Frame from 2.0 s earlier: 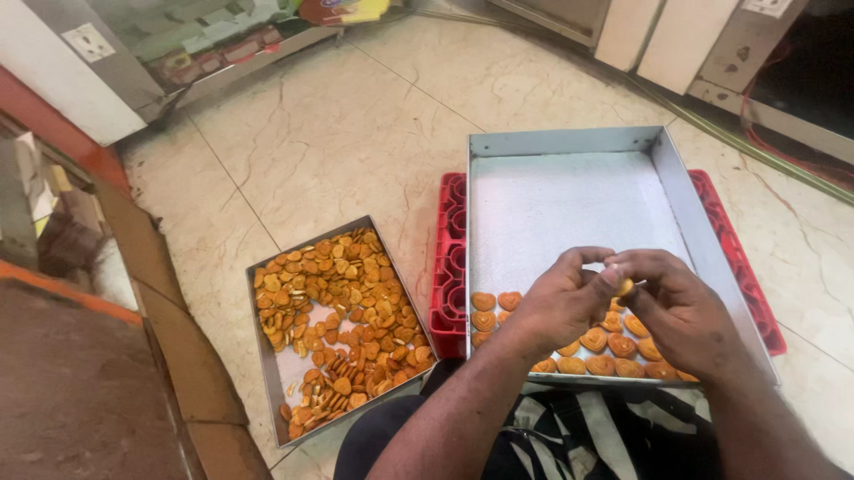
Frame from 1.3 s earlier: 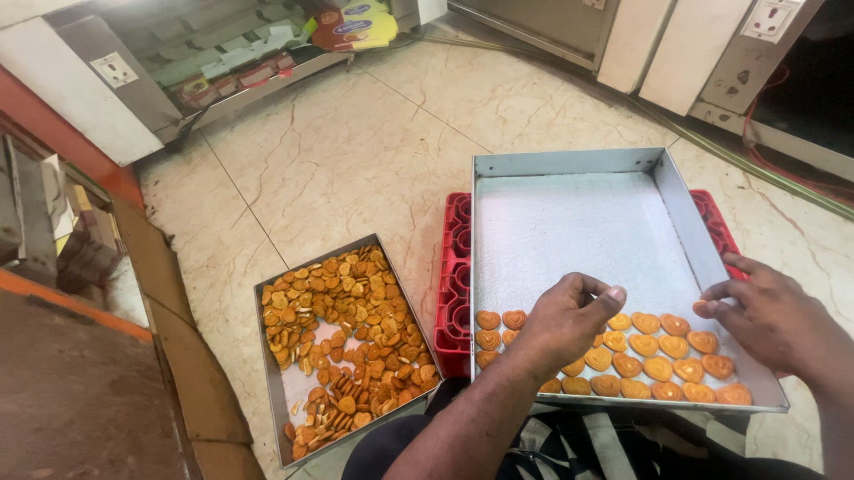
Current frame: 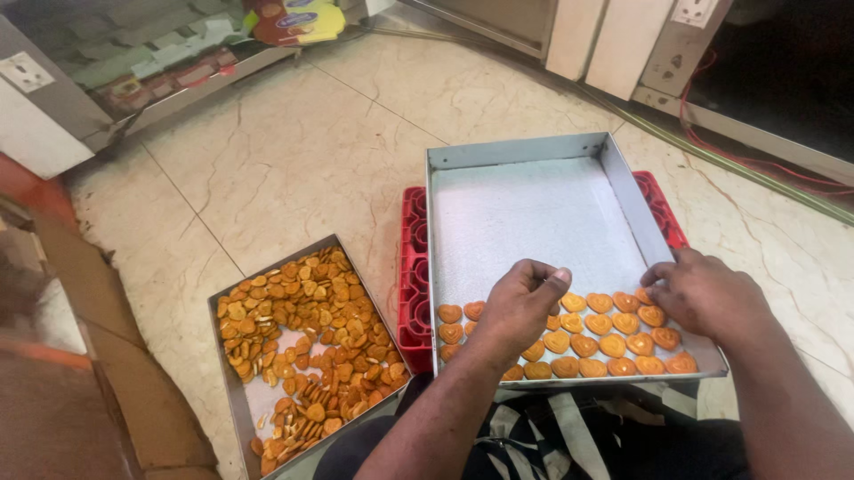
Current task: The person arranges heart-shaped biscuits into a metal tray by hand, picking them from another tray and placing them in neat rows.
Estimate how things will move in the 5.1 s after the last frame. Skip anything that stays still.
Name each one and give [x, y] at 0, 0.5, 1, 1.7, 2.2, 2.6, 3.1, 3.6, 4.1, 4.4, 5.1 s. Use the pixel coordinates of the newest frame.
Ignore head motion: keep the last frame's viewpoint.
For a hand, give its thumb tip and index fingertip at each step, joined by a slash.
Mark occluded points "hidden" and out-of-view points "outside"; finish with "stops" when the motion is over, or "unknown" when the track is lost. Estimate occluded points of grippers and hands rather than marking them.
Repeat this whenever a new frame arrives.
heart-shaped biscuit: hidden hidden [508, 263] [484, 245] [453, 291] [451, 293] [466, 277] [451, 290] [451, 296] [451, 297] hidden
left hand: [566, 269]/[559, 281] [503, 237]/[525, 258] [485, 228]/[508, 249] [430, 215]/[439, 229] [403, 217]/[423, 226] [402, 218]/[423, 227] [405, 218]/[424, 228] [404, 216]/[424, 226] [405, 216]/[424, 226] [404, 215]/[423, 226] [421, 225]/[447, 214]
right hand: [649, 294]/[653, 288] [563, 322]/[574, 281] [511, 264]/[509, 255] [482, 247]/[488, 241] [453, 291]/[459, 286] [449, 295]/[455, 286] [467, 284]/[477, 281] [460, 293]/[459, 284] [458, 299]/[457, 289] [459, 299]/[456, 289] [462, 275]/[467, 252]

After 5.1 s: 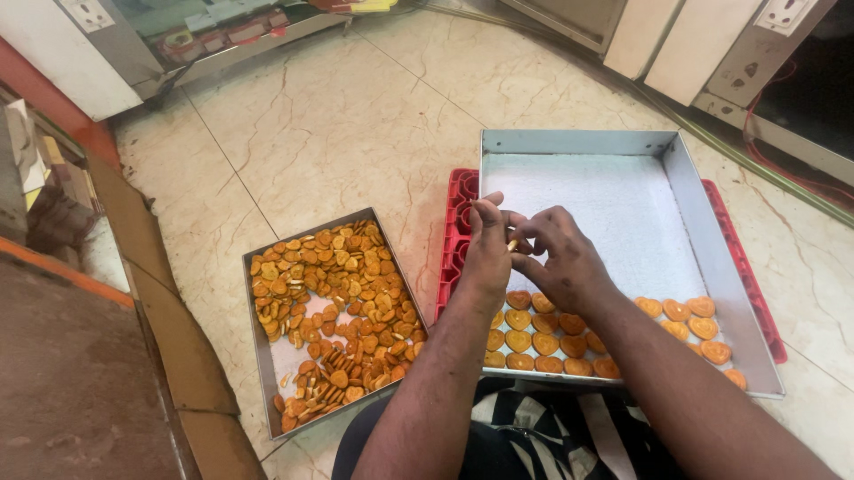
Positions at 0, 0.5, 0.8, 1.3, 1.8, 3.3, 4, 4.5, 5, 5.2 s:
heart-shaped biscuit: [512, 244] [532, 234] [522, 266] [514, 279] stops
heart-shaped biscuit: hidden hidden hidden hidden hidden hidden [484, 249] [550, 243] [534, 280] [533, 282]
left hand: [478, 203]/[498, 196] [455, 201]/[485, 197] [449, 200]/[480, 197] [370, 183]/[386, 193] [351, 270]/[330, 279] [303, 266]/[283, 268] [479, 206]/[467, 208] [468, 207]/[467, 211] [474, 208]/[471, 214] [475, 209]/[472, 215]
right hand: [509, 260]/[516, 237] [532, 233]/[523, 225] [521, 274]/[508, 262] [514, 279]/[511, 271] [512, 278]/[509, 274] [514, 276]/[518, 263] [493, 268]/[495, 235] [553, 243]/[559, 227] [538, 278]/[543, 274] [539, 281]/[542, 279]

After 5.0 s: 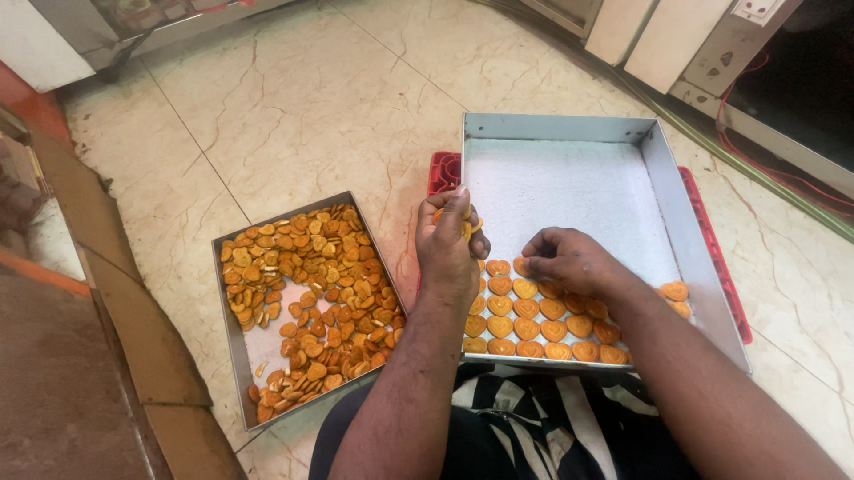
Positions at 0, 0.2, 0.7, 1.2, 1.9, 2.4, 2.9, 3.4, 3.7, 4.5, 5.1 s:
heart-shaped biscuit: hidden hidden hidden [483, 211] [538, 228] [552, 255] [550, 266] stops
heart-shaped biscuit: hidden hidden hidden hidden hidden [488, 220] [489, 219] [494, 220] [502, 223] [534, 243] [557, 236]
left hand: [462, 190]/[458, 196] [462, 191]/[458, 197] [459, 191]/[459, 197] [465, 186]/[479, 197] [530, 206]/[519, 221] [518, 197]/[510, 214] [517, 195]/[511, 213] [525, 201]/[514, 216] [537, 205]/[519, 221] [570, 236]/[540, 246] [548, 217]/[545, 246]
right hand: [523, 263]/[528, 260] [524, 266]/[527, 264] [523, 266]/[525, 265] [520, 241]/[522, 228] [535, 228]/[538, 221] [553, 257]/[557, 248] [555, 266]/[550, 258] [555, 269]/[545, 262] [547, 252]/[547, 238] [552, 251]/[555, 242] [561, 245]/[555, 227]

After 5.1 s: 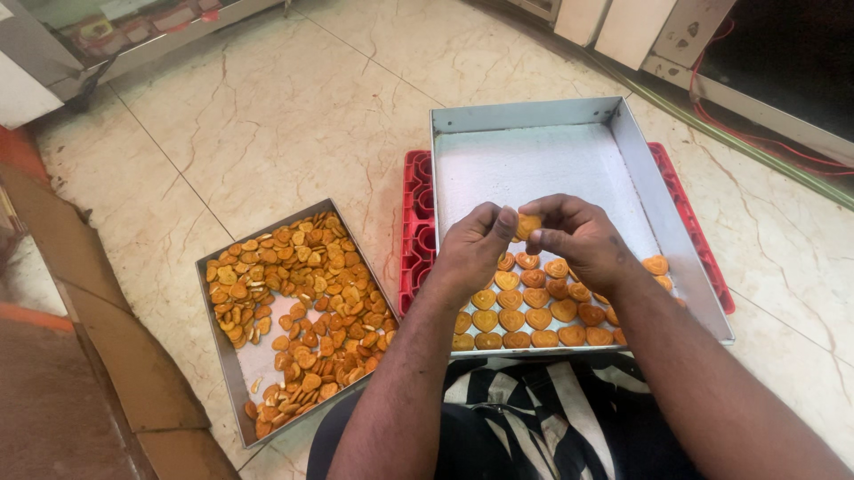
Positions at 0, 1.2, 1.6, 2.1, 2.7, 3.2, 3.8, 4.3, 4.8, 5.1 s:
heart-shaped biscuit: [527, 225] [546, 252] [550, 252] [557, 251] [566, 250] stops
heart-shaped biscuit: hidden [511, 218] [517, 224] [522, 233] [575, 240] [572, 251] [569, 248] [580, 250] [592, 251] [592, 251]
heart-shaped biscuit: hidden hidden hidden hidden hidden hidden hidden hidden [530, 286] [615, 217]
left hand: [514, 208]/[517, 236] [502, 197]/[502, 228] [510, 206]/[510, 227] [509, 209]/[516, 232] [506, 202]/[508, 224] [509, 207]/[507, 225] [510, 208]/[508, 226] [517, 215]/[514, 236] [494, 234]/[526, 236] [500, 220]/[522, 235]
right hand: [532, 235]/[526, 216] [550, 250]/[544, 243] [522, 244]/[519, 207] [517, 251]/[521, 226] [579, 237]/[581, 230] [575, 248]/[584, 245] [559, 250]/[555, 242] [568, 247]/[567, 220] [525, 311]/[526, 267] [619, 219]/[618, 216]

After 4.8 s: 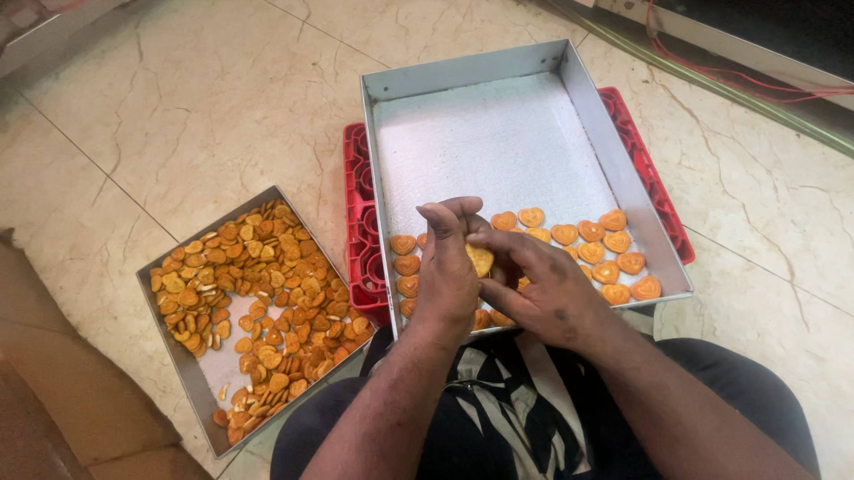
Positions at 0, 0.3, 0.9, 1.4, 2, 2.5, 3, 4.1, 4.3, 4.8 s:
heart-shaped biscuit: [479, 260] [563, 176] [559, 198] [558, 208] [556, 213] [554, 212] hidden hidden hidden hidden
heart-shaped biscuit: hidden [468, 245] hidden hidden [470, 234] [468, 235] [485, 229] [586, 198] [579, 203] [575, 206]
left hand: [428, 210]/[473, 205] [437, 192]/[471, 204] [493, 202]/[492, 216] [477, 201]/[479, 213] [452, 187]/[471, 203] [446, 186]/[469, 199] [489, 230]/[469, 177] [502, 219]/[496, 220] [505, 218]/[498, 224] [496, 215]/[494, 228]
right hand: [477, 286]/[475, 239] [566, 178]/[566, 175] [555, 199]/[561, 190] [558, 206]/[560, 200] [559, 210]/[556, 204] [554, 212]/[547, 200] [495, 278]/[498, 241] [590, 195]/[599, 185] [582, 199]/[589, 188] [578, 209]/[587, 197]

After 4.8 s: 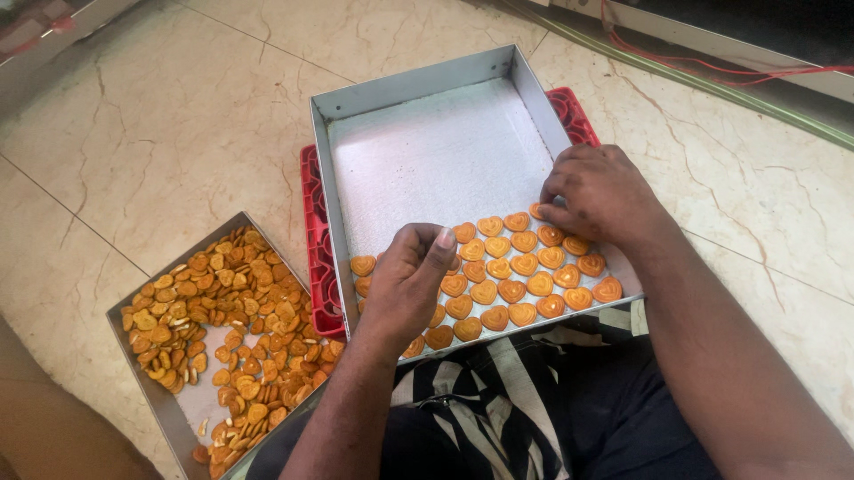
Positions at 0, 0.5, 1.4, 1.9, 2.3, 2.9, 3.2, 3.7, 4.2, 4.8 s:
handful of heart-shaped biscuits: hidden hidden hidden hidden hidden [177, 300] [168, 311] [282, 225] [462, 251] [463, 253]
left hand: [447, 233]/[451, 244] [434, 225]/[445, 240] [214, 328]/[196, 341] [284, 280]/[262, 259] [269, 294]/[255, 295] [199, 290]/[173, 291] [183, 292]/[161, 296] [274, 191]/[254, 182] [458, 227]/[445, 216] [472, 221]/[465, 222]
right hand: [540, 215]/[549, 202] [545, 210]/[543, 199] [577, 179]/[579, 162] [601, 174]/[603, 159] [586, 175]/[589, 156] [572, 185]/[574, 168] [568, 188]/[571, 173] [554, 216]/[568, 184] [484, 311]/[475, 267] [511, 272]/[509, 242]

